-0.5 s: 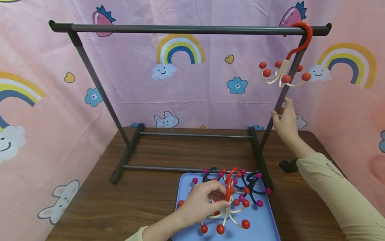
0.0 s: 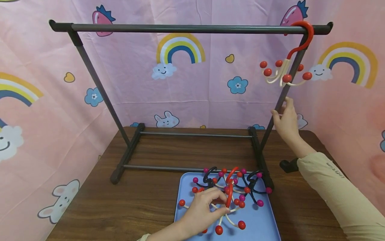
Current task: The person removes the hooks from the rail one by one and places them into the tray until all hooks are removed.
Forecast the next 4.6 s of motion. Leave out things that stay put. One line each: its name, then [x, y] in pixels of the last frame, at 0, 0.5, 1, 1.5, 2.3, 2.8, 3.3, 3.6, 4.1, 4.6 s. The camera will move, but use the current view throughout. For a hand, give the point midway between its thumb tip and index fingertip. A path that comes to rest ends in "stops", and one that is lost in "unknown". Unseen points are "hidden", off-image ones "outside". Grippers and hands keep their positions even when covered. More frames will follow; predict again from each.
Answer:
red and cream multi-prong hook: [288, 60] [288, 60] [288, 60] [288, 60] [288, 60] [288, 60] [288, 60] [288, 59] [284, 57] [291, 40]
left hand: [224, 205] [227, 207] [225, 214] [224, 206] [233, 115] [267, 75] [299, 53] [301, 51] [293, 46] [295, 30]

